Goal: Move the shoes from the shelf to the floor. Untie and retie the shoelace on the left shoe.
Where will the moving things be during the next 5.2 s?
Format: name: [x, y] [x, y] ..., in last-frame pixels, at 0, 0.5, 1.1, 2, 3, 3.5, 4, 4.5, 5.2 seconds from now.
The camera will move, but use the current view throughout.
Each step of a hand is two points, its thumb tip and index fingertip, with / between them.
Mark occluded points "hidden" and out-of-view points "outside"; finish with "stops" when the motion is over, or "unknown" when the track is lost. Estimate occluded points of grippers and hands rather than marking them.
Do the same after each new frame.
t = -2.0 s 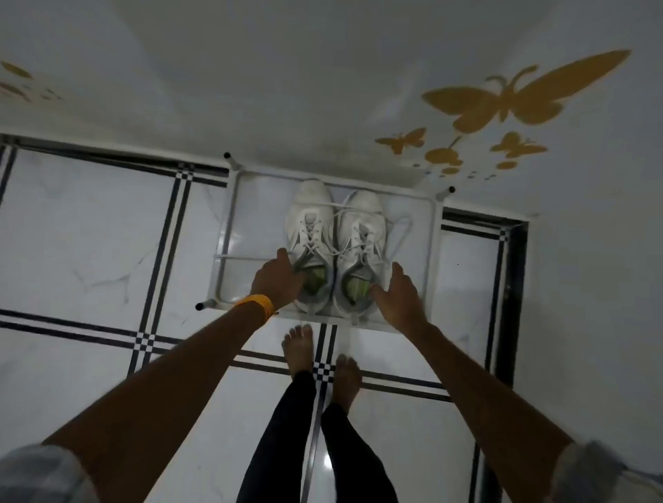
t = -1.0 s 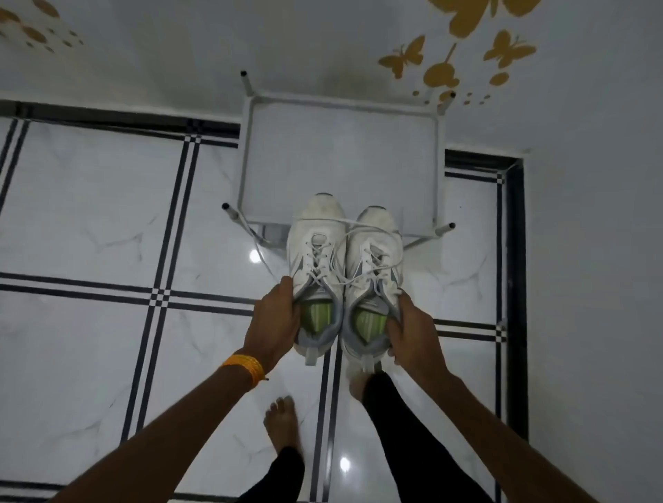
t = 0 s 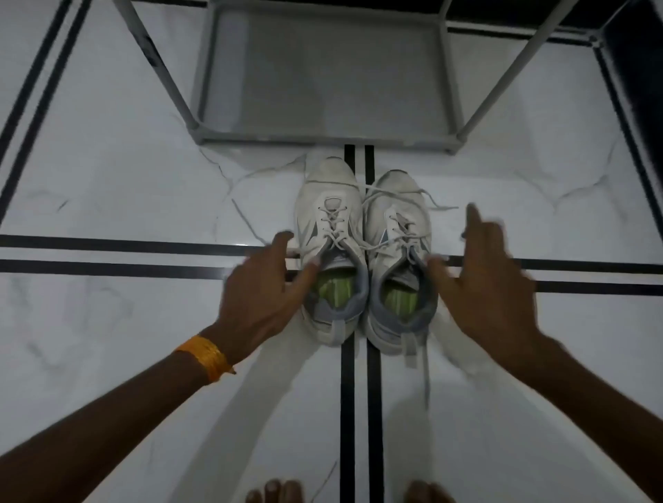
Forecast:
white sneaker with laces: [331, 249] [332, 263] [331, 265] [333, 308] [333, 286] [332, 291] [332, 267] [329, 268] [333, 264]
left hand: [316, 254]/[302, 240] [316, 241]/[309, 252] [331, 246]/[306, 255] [398, 234]/[370, 231] [362, 115]/[350, 91] [359, 110]/[352, 139] [203, 187]/[204, 178] [320, 249]/[317, 244] [297, 250]/[289, 259]
right hand: [427, 258]/[461, 211] [363, 241]/[359, 250] [342, 253]/[372, 260] [372, 74]/[427, 104] outside [369, 102]/[374, 109] [474, 200]/[491, 194] [350, 268]/[356, 263] [373, 249]/[374, 255]

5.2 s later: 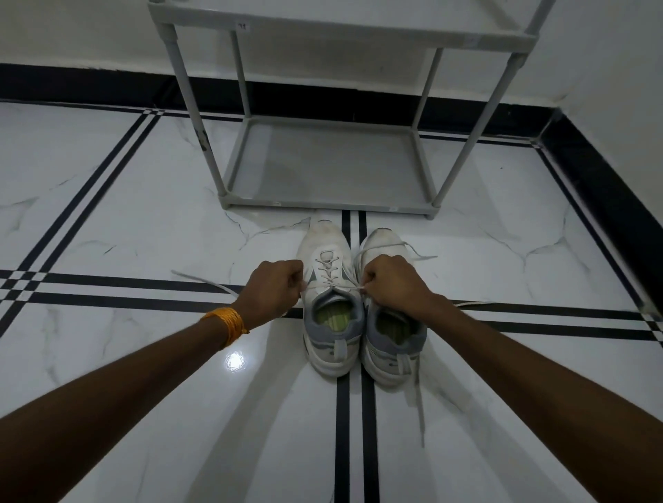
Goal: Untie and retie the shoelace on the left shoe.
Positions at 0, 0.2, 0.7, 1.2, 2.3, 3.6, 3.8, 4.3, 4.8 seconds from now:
left hand: [301, 282]/[295, 288] [301, 280]/[295, 286] [323, 238]/[322, 263] [328, 241]/[338, 243] [341, 256]/[333, 258] [305, 243]/[293, 255] [298, 259]/[285, 269] [285, 265]/[273, 271] [293, 253]/[287, 244]
right hand: [367, 283]/[367, 290] [370, 286]/[369, 292] [351, 243]/[338, 250] [343, 252]/[333, 245] [344, 262]/[337, 261] [378, 265]/[389, 270] [381, 292]/[393, 289] [385, 293]/[395, 290] [381, 284]/[389, 284]

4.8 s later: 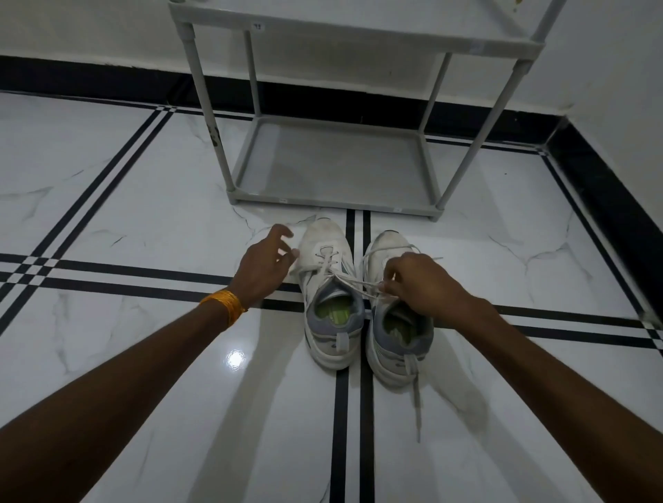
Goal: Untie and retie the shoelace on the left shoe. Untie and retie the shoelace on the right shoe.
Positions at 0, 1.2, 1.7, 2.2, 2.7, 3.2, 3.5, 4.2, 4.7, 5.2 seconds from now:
left hand: [297, 249]/[291, 240] [322, 265]/[311, 281] [318, 257]/[302, 248] [383, 290]/[381, 288] [388, 296]/[375, 290] [395, 262]/[370, 271] [454, 210]/[426, 223] [447, 147]/[430, 191] [415, 191]/[421, 172] [421, 191]/[417, 207]
right hand: [381, 282]/[389, 283] [359, 296]/[355, 284] [385, 267]/[379, 261] [426, 294]/[419, 297] [407, 301]/[438, 300] [426, 279]/[460, 296] [434, 160]/[453, 187] [443, 168]/[437, 189] [462, 130]/[451, 128] [419, 192]/[420, 190]

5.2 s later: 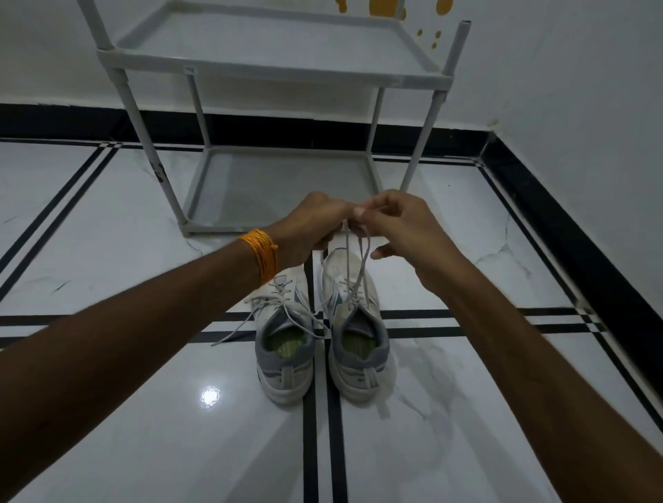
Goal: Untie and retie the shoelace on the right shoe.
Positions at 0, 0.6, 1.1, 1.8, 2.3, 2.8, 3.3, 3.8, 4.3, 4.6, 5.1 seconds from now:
left hand: [362, 213]/[359, 228] [275, 269]/[266, 268] [339, 304]/[340, 299] [320, 304]/[318, 309] [321, 303]/[317, 306] [350, 256]/[351, 277] [353, 268]/[360, 273] [360, 282]/[349, 279] [361, 290]/[354, 287] [359, 281]/[344, 282] [349, 281]/[352, 280]
right hand: [358, 214]/[360, 211] [443, 276]/[448, 277] [376, 307]/[377, 314] [391, 322]/[390, 324] [398, 323]/[396, 328] [370, 260]/[358, 265] [359, 286]/[354, 270] [361, 295]/[354, 273] [354, 302]/[343, 284] [354, 295]/[353, 279] [366, 281]/[356, 288]

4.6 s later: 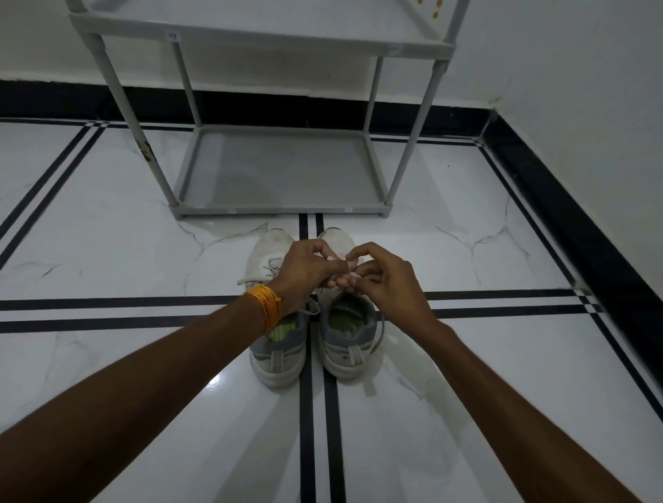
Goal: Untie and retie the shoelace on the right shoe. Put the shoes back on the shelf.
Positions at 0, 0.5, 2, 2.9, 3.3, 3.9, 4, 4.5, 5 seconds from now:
white sneaker with laces: [277, 305] [277, 305] [277, 305] [277, 305] [277, 305] [277, 305] [277, 305] [275, 303] [275, 237]
white sneaker with laces: [346, 301] [346, 301] [344, 299] [348, 298] [347, 299] [346, 300] [347, 301] [341, 300] [343, 245]
left hand: [355, 264]/[340, 264] [345, 263]/[348, 262] [313, 233]/[316, 257] [334, 258]/[317, 271] [344, 288]/[347, 284] [335, 293]/[349, 273] [333, 295]/[348, 272] [268, 320]/[250, 291] [255, 251]/[252, 233]
right hand: [350, 278]/[349, 261] [363, 264]/[352, 271] [394, 247]/[391, 259] [399, 271]/[397, 281] [353, 297]/[357, 286] [380, 308]/[372, 298] [376, 302]/[371, 296] [348, 307]/[362, 299] [368, 263]/[360, 245]

